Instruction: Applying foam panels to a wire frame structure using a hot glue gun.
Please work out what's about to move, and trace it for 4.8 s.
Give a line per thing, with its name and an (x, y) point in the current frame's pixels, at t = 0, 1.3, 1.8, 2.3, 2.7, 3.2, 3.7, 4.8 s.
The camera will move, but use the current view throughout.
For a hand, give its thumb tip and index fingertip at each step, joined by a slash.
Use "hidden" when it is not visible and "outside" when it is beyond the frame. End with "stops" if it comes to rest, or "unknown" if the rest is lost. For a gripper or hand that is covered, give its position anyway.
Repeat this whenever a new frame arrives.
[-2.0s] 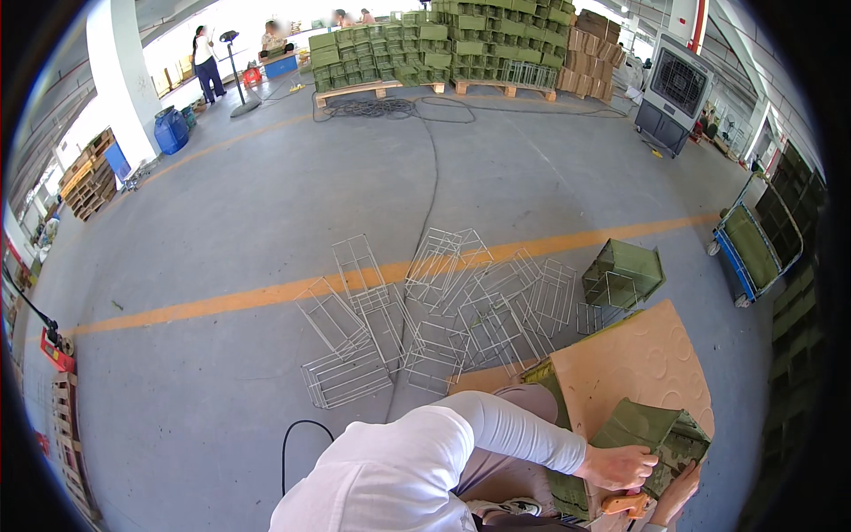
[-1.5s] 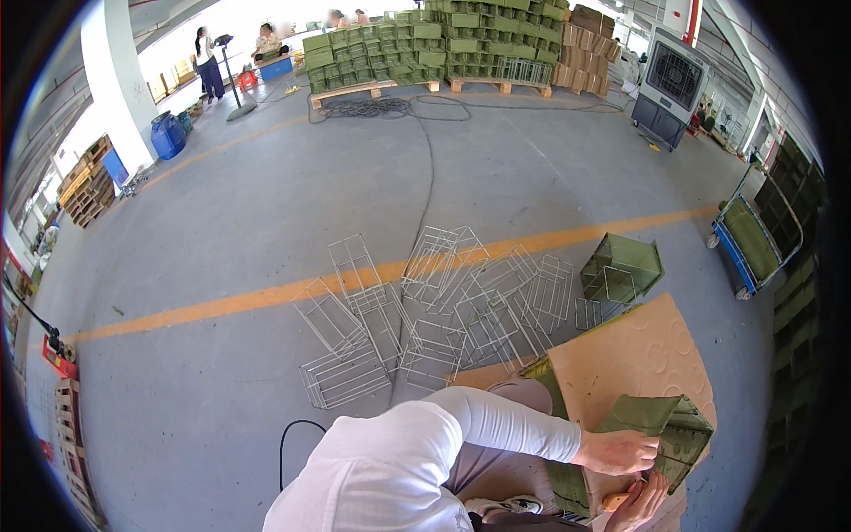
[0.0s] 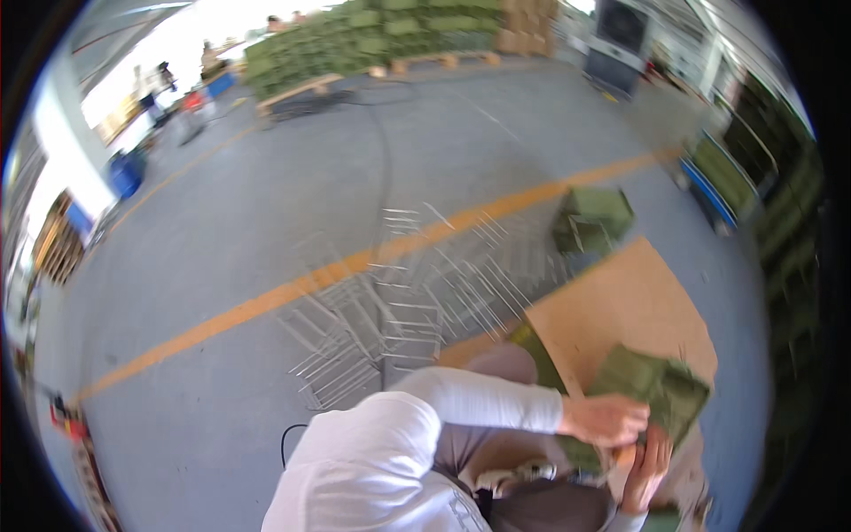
green foam-covered wire frame: (652, 396) (643, 400) (634, 385) (649, 376) (650, 375) (663, 385) (622, 391) (640, 321)
left hand: (617, 443)/(613, 434) (589, 435)/(593, 428) (582, 438)/(584, 431) (613, 428)/(608, 415) (620, 429)/(615, 415) (640, 423)/(641, 412) (607, 316)/(597, 314) (664, 313)/(647, 309)
right hand: (637, 446)/(646, 434) (616, 458)/(627, 442) (607, 461)/(618, 442) (632, 438)/(640, 418) (634, 432)/(641, 409) (649, 434)/(655, 413) (694, 391)/(691, 387) (643, 386)/(636, 381)

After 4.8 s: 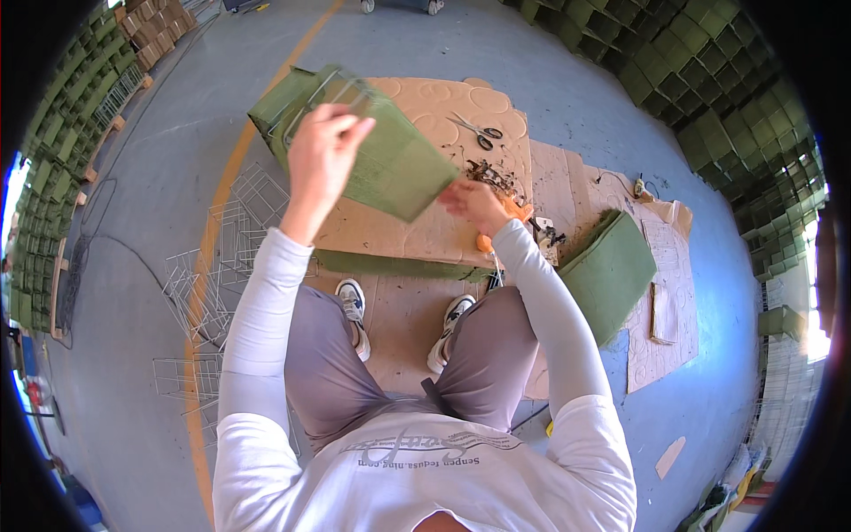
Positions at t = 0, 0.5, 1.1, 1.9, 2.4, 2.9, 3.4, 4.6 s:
green foam-covered wire frame: (376, 146) (383, 156) (386, 158) (410, 156) (398, 157) (408, 167) (408, 154) (393, 162)
orange hot glue gun: (511, 213) (511, 213) (511, 213) (511, 213) (511, 213) (511, 213) (511, 213) (563, 178)
left hand: (366, 124)/(352, 138) (416, 184)/(407, 179) (349, 113)/(328, 112) (351, 129)/(339, 136) (340, 143)/(345, 121) (354, 178)/(365, 162) (393, 193)/(392, 186) (368, 105)/(370, 74)
right hand: (455, 181)/(446, 183) (441, 123)/(438, 119) (432, 134)/(436, 118) (455, 109)/(453, 96) (435, 189)/(435, 174) (466, 182)/(467, 168) (497, 182)/(510, 178) (546, 201)/(543, 171)

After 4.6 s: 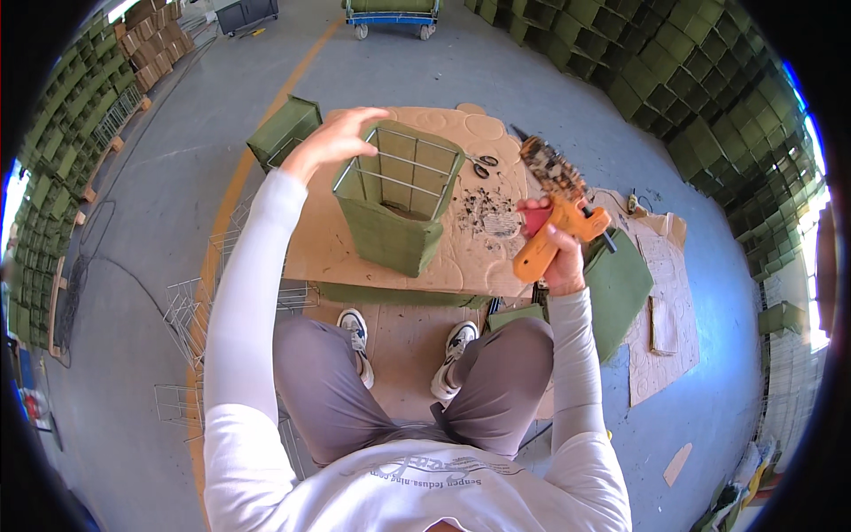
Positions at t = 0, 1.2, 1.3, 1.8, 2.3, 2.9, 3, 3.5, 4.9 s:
green foam-covered wire frame: (396, 194) (411, 226) (412, 229) stops
orange hot glue gun: (561, 206) (480, 331) (472, 339) (474, 348) (463, 349) (458, 342) (459, 341) (454, 338) (470, 342)
left hand: (371, 138)/(372, 106) (384, 231)/(355, 203) (384, 236)/(355, 207) stops
right hand: (546, 229)/(542, 200) (470, 371)/(462, 343) (464, 381)/(457, 354) (456, 389)/(458, 364) (448, 386)/(452, 367) (444, 381)/(448, 370) (444, 379)/(449, 369) (438, 374)/(444, 366) (456, 379)/(463, 374)

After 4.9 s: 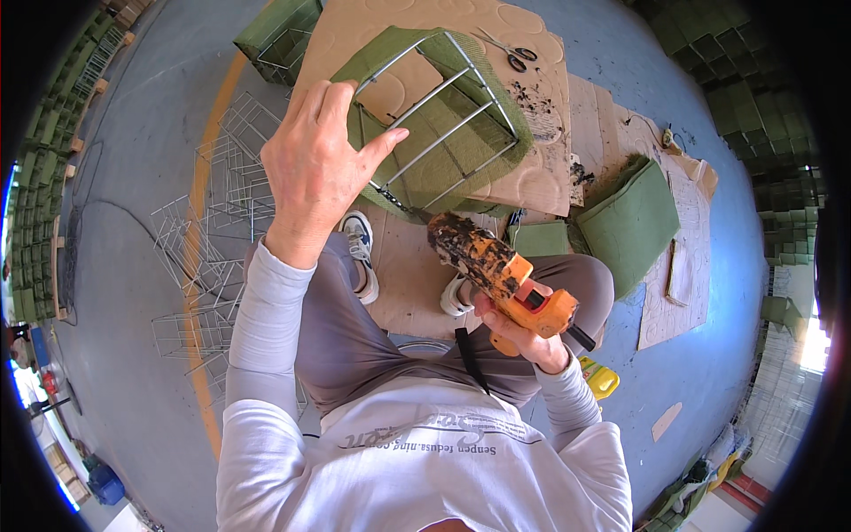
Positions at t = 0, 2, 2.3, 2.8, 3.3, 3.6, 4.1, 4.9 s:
orange hot glue gun: (504, 275) (535, 271) (528, 274) (522, 275) (550, 258) (543, 266) (546, 263) (554, 261)
right hand: (479, 314)/(487, 308) (504, 306)/(509, 296) (498, 312)/(503, 300) (492, 313)/(499, 304) (518, 297)/(521, 284) (510, 305)/(515, 292) (512, 299)/(517, 285) (521, 295)/(525, 283)

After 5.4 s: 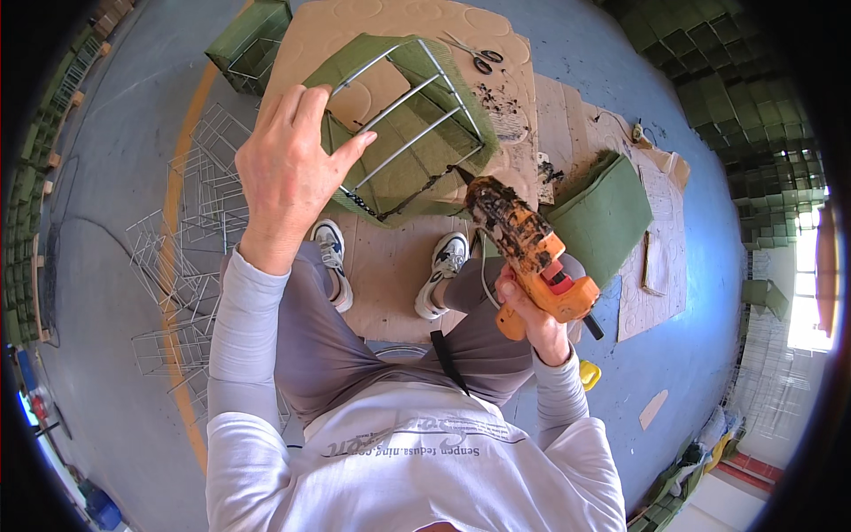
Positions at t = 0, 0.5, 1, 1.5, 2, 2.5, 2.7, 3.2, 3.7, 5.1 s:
orange hot glue gun: (529, 251) (548, 239) (537, 245) (536, 248) (552, 234) (554, 229) (553, 227) (553, 221) (551, 216) (551, 210)
left hand: (361, 134)/(325, 95) (359, 134)/(325, 93) (357, 130)/(320, 91) (359, 129)/(324, 89) (367, 131)/(335, 87) (367, 129)/(337, 87) stops
right hand: (499, 285)/(503, 271) (513, 270)/(516, 256) (505, 276)/(508, 265) (501, 279)/(508, 266) (521, 264)/(523, 247) (521, 257)/(523, 241) (519, 256)/(522, 239) (523, 248)/(523, 234) (522, 244)/(521, 229) (517, 240)/(518, 224)

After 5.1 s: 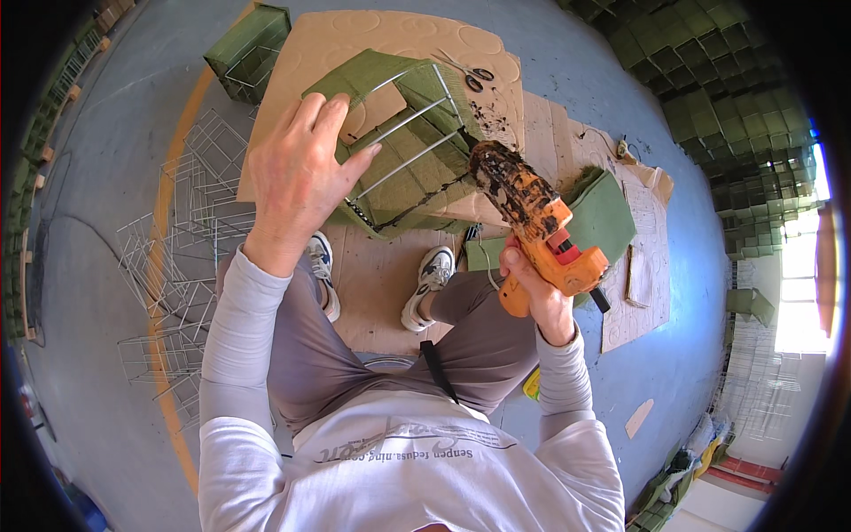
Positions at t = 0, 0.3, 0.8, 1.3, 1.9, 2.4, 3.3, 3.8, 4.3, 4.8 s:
orange hot glue gun: (537, 223) (540, 217) (540, 213) (541, 211) (544, 215) (545, 208) (542, 221) (555, 223) (545, 234) (546, 231)
right hand: (505, 252)/(506, 237) (507, 246)/(509, 229) (508, 243)/(509, 226) (506, 242)/(509, 225) (507, 245)/(510, 227) (510, 238)/(510, 221) (513, 247)/(513, 240) (523, 250)/(523, 239) (515, 264)/(516, 250) (517, 257)/(516, 246)

